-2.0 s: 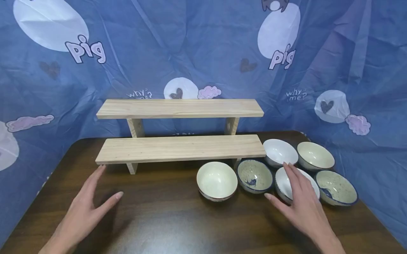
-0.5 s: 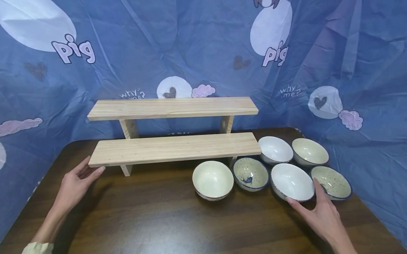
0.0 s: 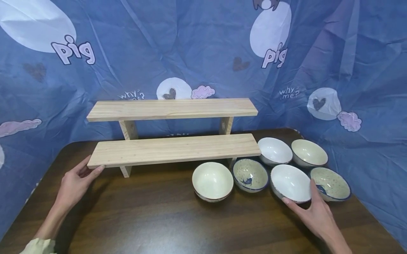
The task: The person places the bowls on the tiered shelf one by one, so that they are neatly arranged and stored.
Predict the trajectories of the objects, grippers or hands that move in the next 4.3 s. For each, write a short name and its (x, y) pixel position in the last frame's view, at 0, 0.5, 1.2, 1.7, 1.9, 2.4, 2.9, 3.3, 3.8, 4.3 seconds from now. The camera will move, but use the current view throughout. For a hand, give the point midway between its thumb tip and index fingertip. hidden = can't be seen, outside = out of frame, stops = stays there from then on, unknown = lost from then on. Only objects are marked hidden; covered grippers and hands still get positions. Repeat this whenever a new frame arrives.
white bowl with dark rim: (291, 185) (290, 185) (292, 185) (293, 179) (287, 173) (265, 160) (238, 143) (224, 134) (210, 126) (194, 115)
right hand: (293, 185) (292, 184) (294, 185) (296, 181) (290, 175) (269, 161) (243, 144) (230, 135) (217, 126) (201, 116)

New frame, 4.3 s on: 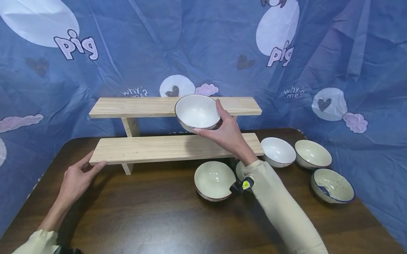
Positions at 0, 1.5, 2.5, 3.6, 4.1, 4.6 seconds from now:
white bowl with dark rim: (198, 114) (165, 96) stops
right hand: (205, 114) (173, 95) (186, 110) (240, 146) (257, 159) (259, 168)

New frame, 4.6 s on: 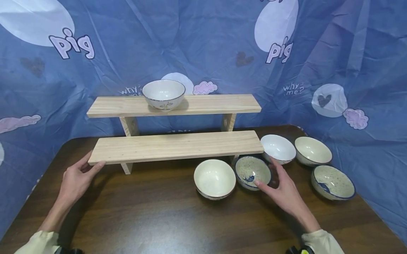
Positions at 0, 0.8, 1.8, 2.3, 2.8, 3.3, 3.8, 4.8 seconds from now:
speckled blue-rimmed fish bowl: (252, 173) (253, 173) (255, 171) (258, 164) (249, 148) (236, 134) (226, 120) (213, 101)
right hand: (259, 166) (254, 171) (256, 170) (259, 164) (251, 148) (239, 134) (231, 121) (217, 102)

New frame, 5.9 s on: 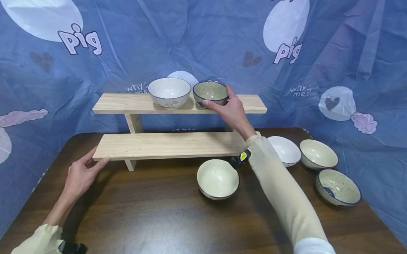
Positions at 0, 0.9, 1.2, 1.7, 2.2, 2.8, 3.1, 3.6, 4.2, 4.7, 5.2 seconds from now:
cream bowl with brown rim: (218, 179) (218, 179) (218, 179) (218, 179) (218, 179) (218, 179) (218, 179) (217, 179) (218, 179) (221, 175) (233, 156)
right hand: (214, 93) (220, 98) (225, 109) (232, 131) (232, 152) (229, 164) (225, 170) (222, 176) (222, 178) (225, 174) (236, 157)

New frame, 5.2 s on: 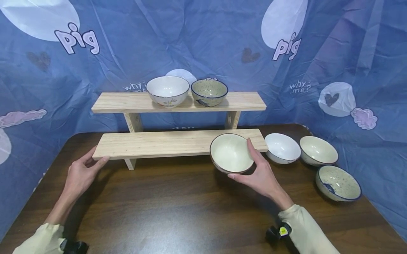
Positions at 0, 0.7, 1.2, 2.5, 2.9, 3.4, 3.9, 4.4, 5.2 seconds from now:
cream bowl with brown rim: (232, 154) (244, 130) (250, 114) (250, 92) stops
right hand: (236, 155) (248, 132) (254, 117) (252, 94) (250, 91) (254, 96) (259, 124) (284, 149) (348, 178)

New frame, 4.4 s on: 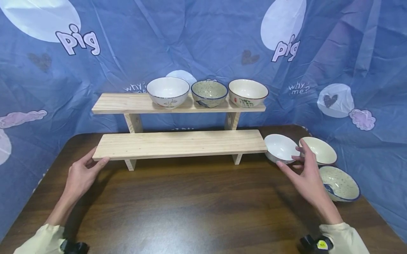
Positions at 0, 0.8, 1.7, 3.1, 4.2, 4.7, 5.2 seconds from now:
speckled blue-rimmed fish bowl: (340, 183) (340, 183) (340, 183) (339, 182) (295, 164) (266, 158) (239, 154)
right hand: (284, 150) (346, 179) (342, 186) (339, 182) (297, 164) (267, 158) (242, 154)

